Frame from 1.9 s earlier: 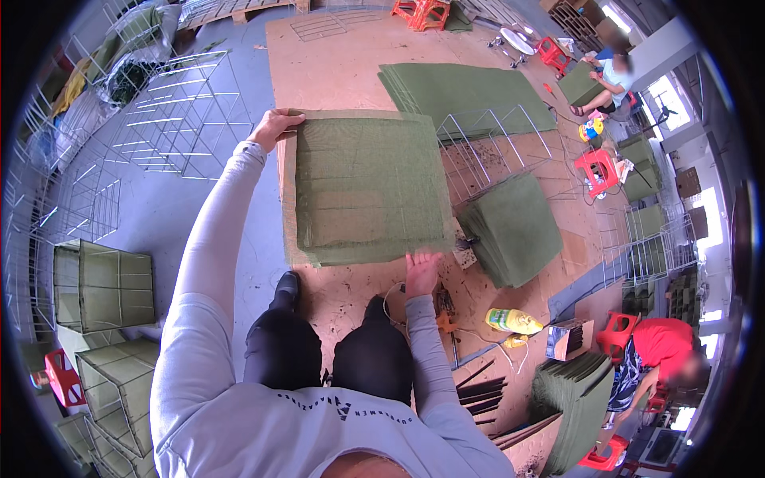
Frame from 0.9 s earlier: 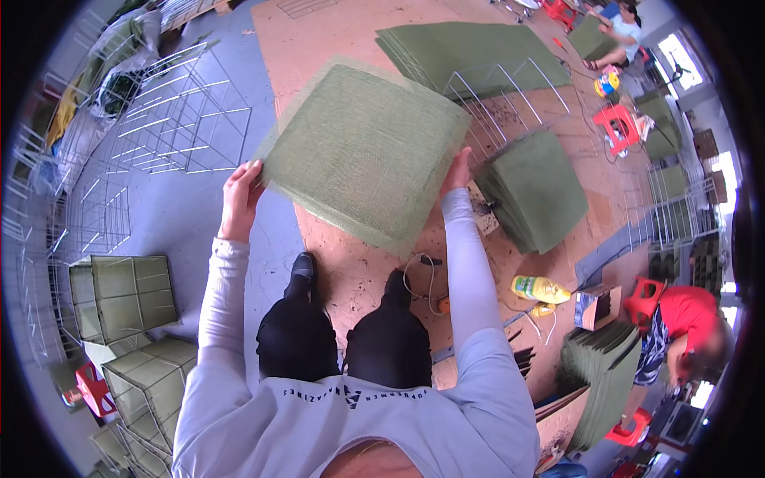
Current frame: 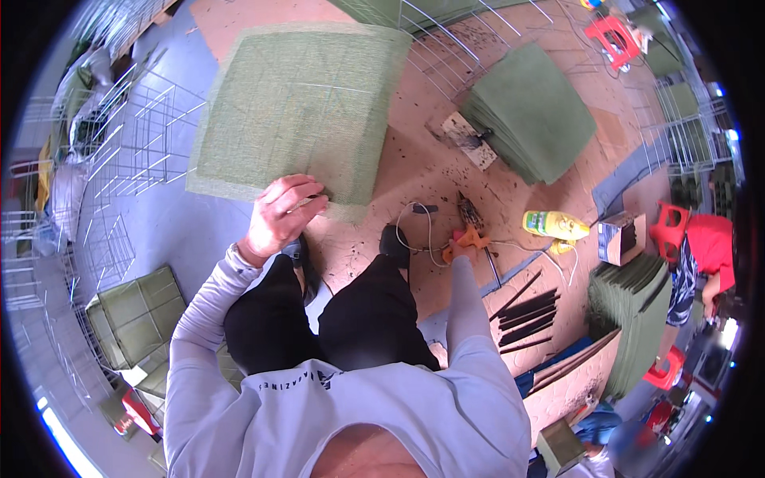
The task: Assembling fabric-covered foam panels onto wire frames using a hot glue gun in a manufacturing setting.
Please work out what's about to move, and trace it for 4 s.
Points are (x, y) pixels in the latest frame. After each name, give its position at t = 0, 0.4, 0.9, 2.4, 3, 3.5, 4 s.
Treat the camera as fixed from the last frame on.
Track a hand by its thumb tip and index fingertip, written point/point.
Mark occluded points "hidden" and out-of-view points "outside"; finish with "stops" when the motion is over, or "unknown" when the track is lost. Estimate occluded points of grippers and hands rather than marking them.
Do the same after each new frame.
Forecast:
green fabric-covered wire frame box: (301, 117) (289, 124) (278, 130) stops
orange hot glue gun: (470, 237) (500, 237) (446, 232) (376, 141) (342, 106) (393, 189) (341, 140)
left hand: (315, 211)/(323, 198) (327, 215)/(332, 200) (334, 222)/(350, 204) stops
right hand: (453, 240)/(470, 248) (484, 243)/(490, 232) (465, 248)/(450, 243) (475, 128)/(464, 134) (478, 89)/(467, 97) (469, 168)/(458, 172) (473, 107)/(458, 117)

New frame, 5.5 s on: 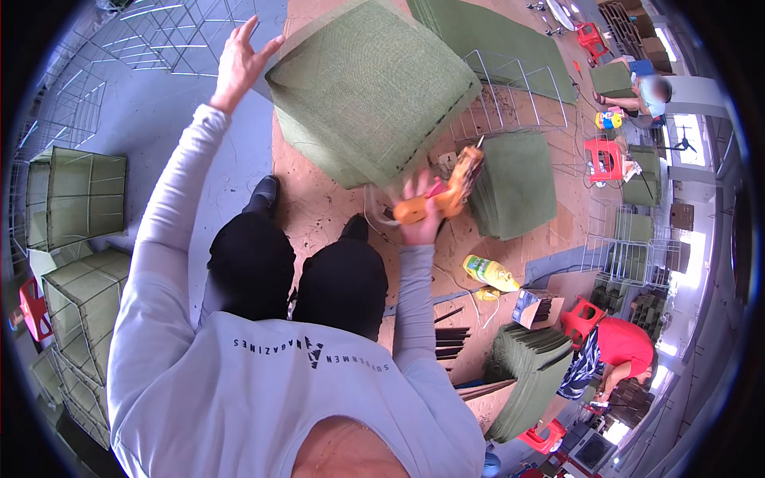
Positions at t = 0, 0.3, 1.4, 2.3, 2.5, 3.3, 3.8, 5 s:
green fabric-covered wire frame box: (371, 96) (370, 92) (406, 94) (391, 91) (391, 92) (393, 92) stops
orange hot glue gun: (449, 191) (421, 189) (446, 234) (393, 175) (395, 175) (406, 180) (415, 186) (428, 190)
left hand: (285, 40)/(264, 21) (279, 66)/(283, 72) (342, 110)/(348, 103) (346, 95)/(354, 90) stops
right hand: (432, 199)/(433, 176) (409, 189)/(411, 171) (428, 239)/(428, 220) (386, 186)/(379, 180) (386, 184)/(380, 178) (399, 186)/(392, 182) (411, 188)/(401, 183) (426, 191)/(413, 191)

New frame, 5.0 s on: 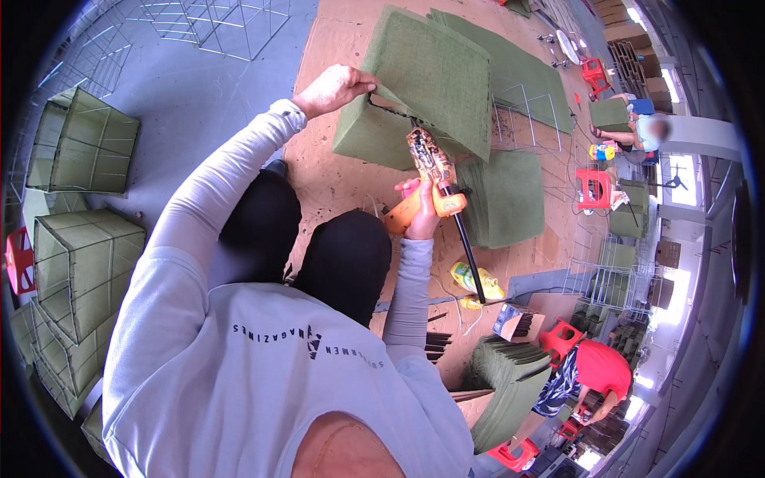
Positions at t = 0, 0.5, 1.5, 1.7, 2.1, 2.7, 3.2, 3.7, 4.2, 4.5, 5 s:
orange hot glue gun: (432, 180) (437, 184) (449, 190) (445, 188) (432, 181) (433, 182) (446, 188) (451, 193) (457, 197) stops
right hand: (430, 181)/(418, 181) (435, 183)/(422, 182) (451, 190)/(437, 187) (448, 188)/(433, 186) (432, 181)/(420, 182) (432, 182)/(420, 182) (445, 187)/(433, 186) (450, 190)/(438, 190) (458, 194)/(446, 192) stops

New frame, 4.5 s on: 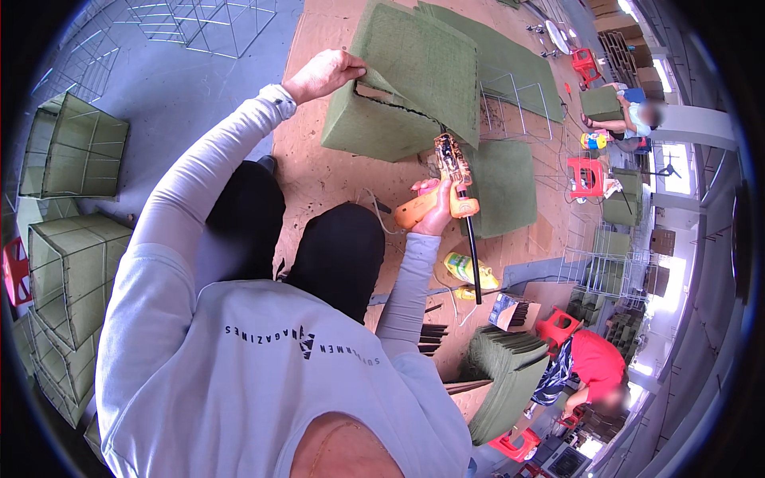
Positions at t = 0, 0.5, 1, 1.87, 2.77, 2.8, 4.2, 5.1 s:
green fabric-covered wire frame box: (408, 82) (409, 82) (406, 82) (408, 84) (407, 83) (408, 84) (392, 96) (394, 94)
orange hot glue gun: (448, 185) (448, 184) (452, 185) (455, 189) (464, 192) (464, 193) (479, 194) (473, 197)
left hand: (361, 71)/(362, 66) (362, 67)/(364, 62) (366, 64)/(367, 60) (369, 62)/(371, 60) (371, 61)/(371, 58) (372, 60)/(372, 58) (398, 42)/(393, 47) (397, 43)/(394, 46)
right hand: (450, 182)/(438, 182) (449, 180)/(435, 181) (454, 182)/(440, 182) (459, 184)/(446, 183) (467, 186)/(453, 185) (467, 186)/(454, 185) (488, 184)/(472, 189) (480, 186)/(464, 191)

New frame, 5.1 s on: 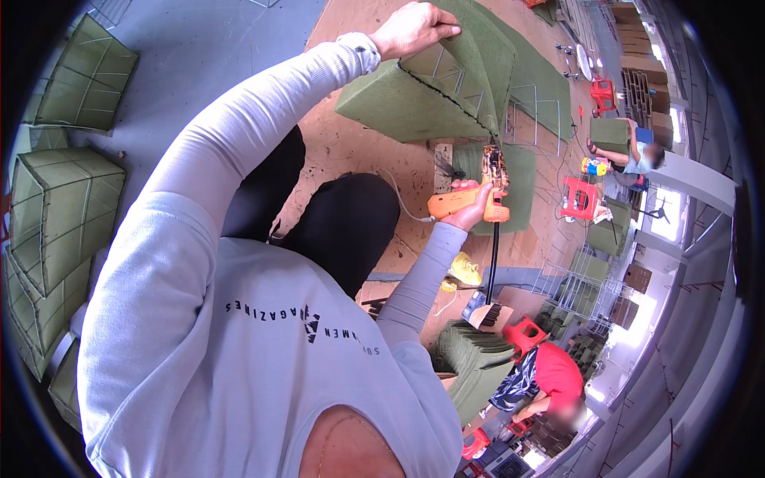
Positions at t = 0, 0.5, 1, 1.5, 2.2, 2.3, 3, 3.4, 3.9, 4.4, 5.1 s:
green fabric-covered wire frame box: (438, 76) (435, 71) (437, 72) (437, 71) (436, 70) (436, 70) (438, 67) (452, 71) stops
orange hot glue gun: (483, 194) (473, 182) (463, 173) (456, 168) (428, 138) (429, 139) (432, 145) (444, 211) (466, 193) (486, 163) (434, 220)
right hand: (492, 185)/(475, 186) (480, 177)/(463, 175) (469, 168)/(450, 169) (460, 165)/(443, 165) (424, 136)/(409, 142) (424, 137)/(410, 142) (433, 149)/(414, 148) (447, 216)/(427, 196) (463, 199)/(461, 182) (481, 165)/(479, 145) (431, 227)/(427, 212)

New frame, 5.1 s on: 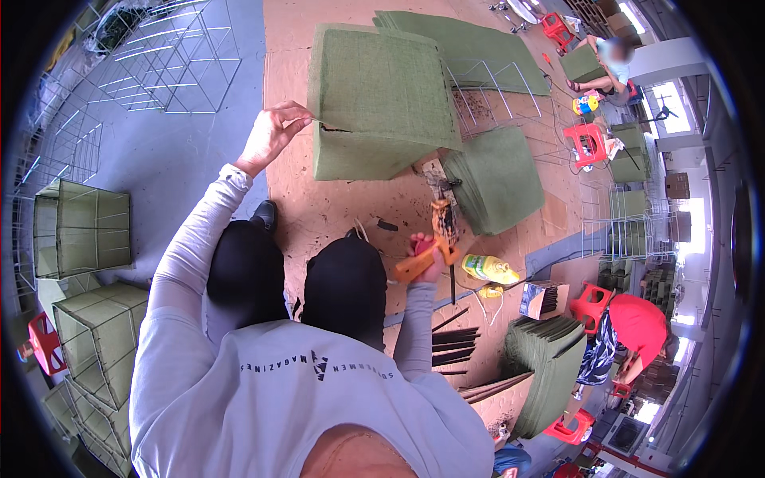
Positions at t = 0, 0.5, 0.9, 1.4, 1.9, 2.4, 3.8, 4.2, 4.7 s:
orange hot glue gun: (438, 244) (462, 297) (453, 254) (441, 219) (440, 183) (448, 167) (461, 189) (455, 182) (439, 187)
left hand: (309, 121)/(311, 116) (303, 135)/(307, 128) (300, 132)/(305, 126) (306, 126)/(305, 136) (291, 64)/(301, 79) (323, 76)/(326, 87) (337, 145)/(334, 147) stops
right hand: (437, 251)/(428, 239) (459, 294)/(457, 284) (447, 253)/(449, 243) (434, 219)/(431, 210) (445, 181)/(443, 175) (450, 161)/(450, 156) (454, 184)/(450, 176) (460, 181)/(448, 174) (447, 183)/(427, 179)

